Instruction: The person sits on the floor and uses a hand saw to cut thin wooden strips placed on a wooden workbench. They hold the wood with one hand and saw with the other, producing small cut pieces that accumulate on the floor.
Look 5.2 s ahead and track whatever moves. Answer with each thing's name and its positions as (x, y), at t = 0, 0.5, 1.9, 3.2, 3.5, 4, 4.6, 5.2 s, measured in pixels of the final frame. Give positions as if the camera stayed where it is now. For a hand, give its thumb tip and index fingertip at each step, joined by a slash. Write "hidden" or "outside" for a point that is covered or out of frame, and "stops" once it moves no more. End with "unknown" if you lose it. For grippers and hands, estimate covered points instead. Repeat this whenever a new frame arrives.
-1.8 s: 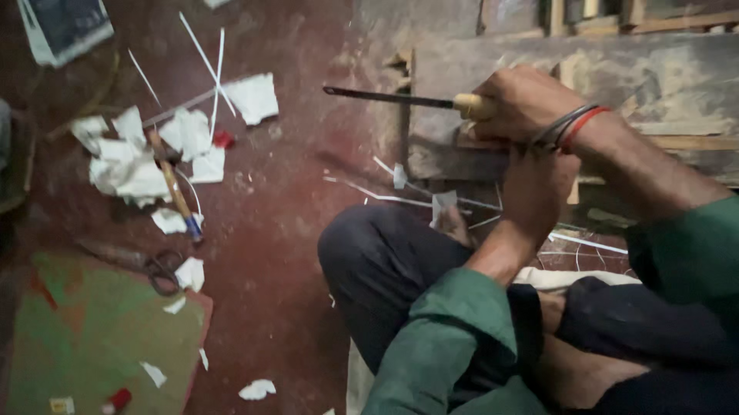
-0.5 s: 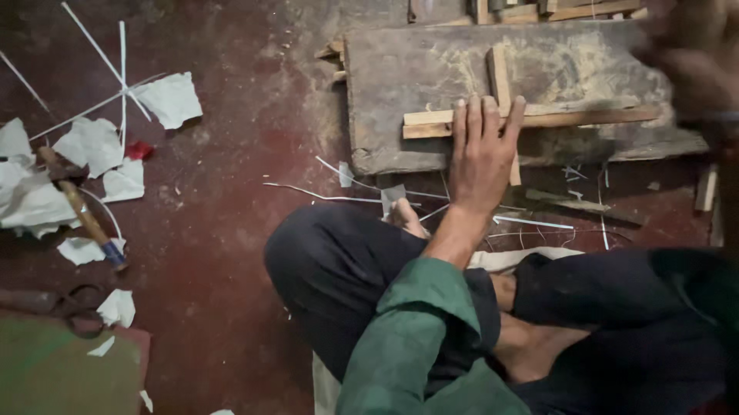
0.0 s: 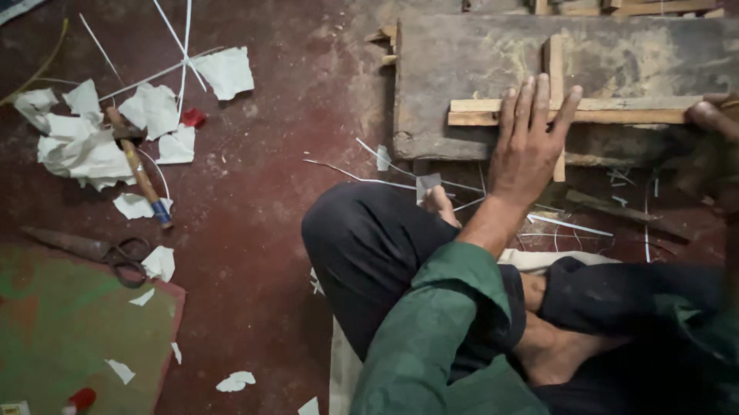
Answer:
hand saw with wooden handle: hidden hidden (706, 91) (668, 91) (665, 92) (679, 148) (632, 132) (620, 135)
pale wooden strip: (581, 105) (581, 107) (579, 115) (543, 116) (533, 116) (536, 117) (532, 120) (528, 121)
orange-brown wooden strip: (580, 116) (580, 119) (548, 128) (519, 131) (511, 131) stops
left hand: (547, 126)/(576, 83) (546, 125)/(579, 84) (508, 145)/(544, 103) (568, 142)/(552, 111) (556, 141)/(537, 119) (554, 140)/(539, 111) (554, 141)/(535, 111) (550, 139)/(535, 117)
right hand: (690, 115)/(688, 109) (689, 110)/(692, 102) (656, 125)/(652, 113) (618, 130)/(615, 122) (618, 127)/(614, 119) (684, 168)/(638, 179) (634, 165)/(606, 182) (622, 167)/(601, 175)

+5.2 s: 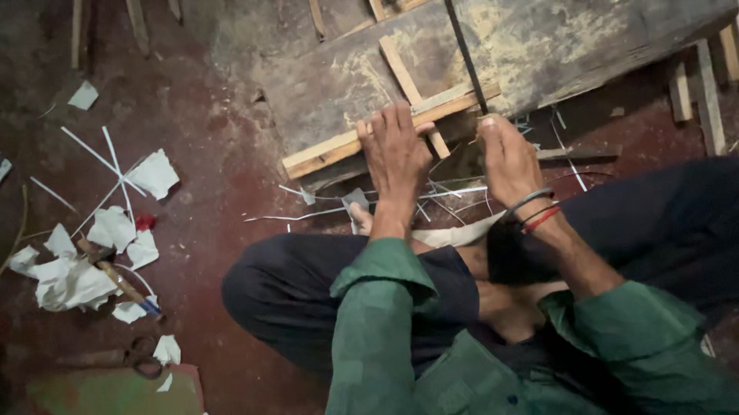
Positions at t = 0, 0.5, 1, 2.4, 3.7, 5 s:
hand saw with wooden handle: (480, 98) (582, 206) (483, 115) (567, 121) (483, 103) (504, 51)
pale wooden strip: (386, 126) (384, 126) (392, 128) (285, 85) (305, 105) (305, 105)
orange-brown wooden strip: (394, 133) (392, 134) (399, 137) (408, 125) (401, 126) (387, 135)
left hand: (427, 125)/(405, 112) (424, 128)/(405, 110) (432, 130)/(409, 115) (298, 58)/(295, 53) (466, 109)/(461, 93) (406, 91)/(395, 116)
right hand: (491, 126)/(487, 136) (598, 251)/(575, 257) (445, 163)/(472, 150) (510, 171)/(531, 165) (454, 149)/(480, 128) (479, 97)/(500, 85)

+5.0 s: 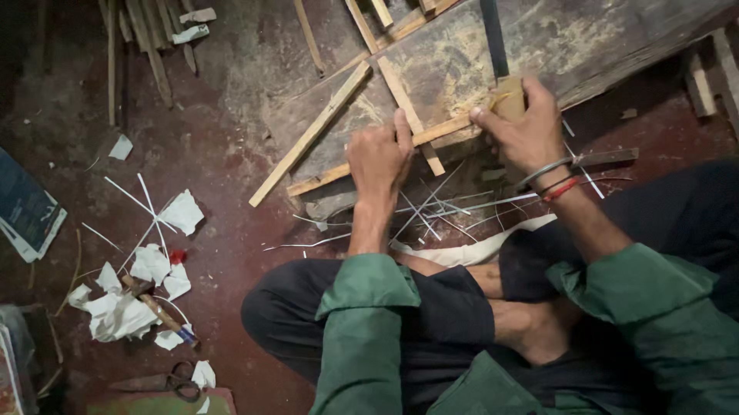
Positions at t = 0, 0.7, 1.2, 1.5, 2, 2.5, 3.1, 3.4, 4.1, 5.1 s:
hand saw with wooden handle: (500, 63) (500, 113) (466, 132) (467, 133) (473, 135) (470, 129) (468, 128) (467, 123) (482, 161) (487, 168)
left hand: (402, 112)/(396, 135) (408, 120)/(404, 139) (411, 124)/(407, 140) (411, 126)/(406, 141) (409, 128)/(406, 141) (410, 129)/(406, 139) (413, 128)/(406, 140) (412, 127)/(406, 139) (412, 125)/(404, 139) (402, 120)/(398, 141)
right hand: (478, 111)/(500, 97) (503, 147)/(505, 131) (482, 158)/(482, 145) (480, 162)/(482, 152) (482, 166)/(472, 177) (490, 164)/(483, 177) (487, 159)/(479, 172) (490, 163)/(478, 170) (500, 176)/(482, 172) (502, 179)/(487, 180)

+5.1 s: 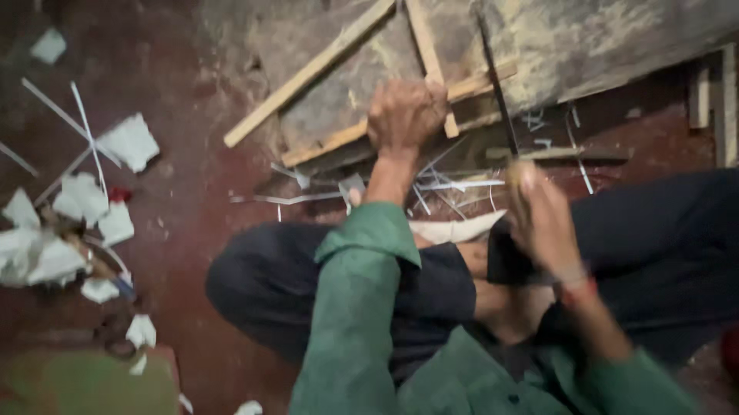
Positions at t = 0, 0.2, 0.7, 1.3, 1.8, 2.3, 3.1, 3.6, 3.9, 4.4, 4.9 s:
hand saw with wooden handle: (509, 136) (495, 70) (506, 107) (506, 136) (502, 82) (493, 97) (493, 96) (489, 53) (489, 68) (509, 135) (495, 56)
orange-brown wooden strip: (401, 114) (396, 102) (404, 109) (403, 114) (404, 105) (398, 119) (392, 112) (399, 105) (398, 114) (394, 121) (397, 94)
left hand: (424, 68)/(412, 93) (431, 71)/(418, 92) (427, 73)/(413, 92) (425, 72)/(412, 87) (431, 78)/(423, 100) (422, 81)/(411, 104) (424, 71)/(411, 94) (427, 77)/(415, 96) (426, 84)/(413, 102) (427, 68)/(411, 90) (432, 71)/(419, 95)
right hand: (525, 150)/(505, 149) (519, 131)/(515, 121) (525, 147)/(503, 140) (520, 159)/(501, 149) (527, 132)/(512, 132) (523, 153)/(511, 143) (523, 143)/(518, 114) (502, 142)/(515, 111) (498, 152)/(506, 114) (525, 153)/(514, 146) (524, 119)/(511, 139)

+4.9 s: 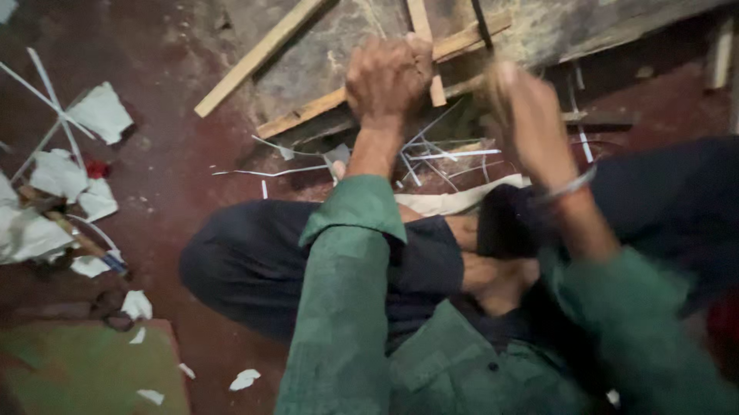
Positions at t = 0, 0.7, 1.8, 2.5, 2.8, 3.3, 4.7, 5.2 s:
hand saw with wooden handle: (486, 39) (499, 125) (481, 52) (494, 95) (471, 41) (493, 87) (494, 116) (470, 48)
orange-brown wooden strip: (385, 78) (382, 107) (388, 99) (380, 92) (374, 87) (388, 94) (383, 99) (378, 102)
left hand: (421, 55)/(408, 80) (414, 55)/(400, 81) (421, 73)/(409, 96) (411, 56)/(399, 70) (412, 61)/(398, 75) (408, 53)/(396, 73) (415, 57)/(401, 76) (419, 82)/(407, 87)
right hand: (514, 106)/(501, 126) (512, 149)/(507, 140) (495, 144)/(503, 124) (521, 147)/(501, 161) (500, 103)/(492, 117) (499, 120)/(487, 128) (510, 131)/(491, 143) (503, 122)/(500, 121)

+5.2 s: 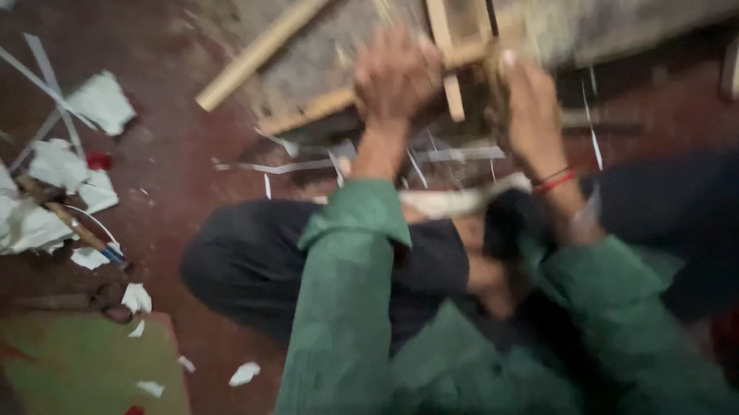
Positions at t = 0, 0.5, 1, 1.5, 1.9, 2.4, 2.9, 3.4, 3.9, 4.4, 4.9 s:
hand saw with wooden handle: (494, 28) (517, 104) (500, 61) (497, 70) (496, 21) (511, 92) (498, 44) (509, 83) (505, 81) (494, 48) (508, 138)
orange-brown wooden strip: (391, 83) (402, 82) (393, 80) (398, 102) (389, 75) (400, 78) (395, 75) (398, 76) (394, 84) (399, 93) (394, 103)
left hand: (437, 63)/(423, 67) (421, 49)/(410, 58) (432, 49)/(417, 63) (427, 68)/(412, 76) (428, 63)/(412, 71) (428, 24)/(411, 33) (435, 43)/(420, 64) (415, 35)/(404, 52) (426, 35)/(413, 51) (427, 72)/(416, 80) (423, 42)/(407, 39)
right hand: (524, 109)/(519, 108) (524, 139)/(503, 140) (525, 127)/(507, 144) (514, 118)/(495, 126) (523, 101)/(507, 101) (523, 115)/(508, 101) (527, 108)/(509, 119) (519, 117)/(508, 151) (530, 107)/(514, 110) (514, 101)/(501, 120) (518, 135)/(505, 123)

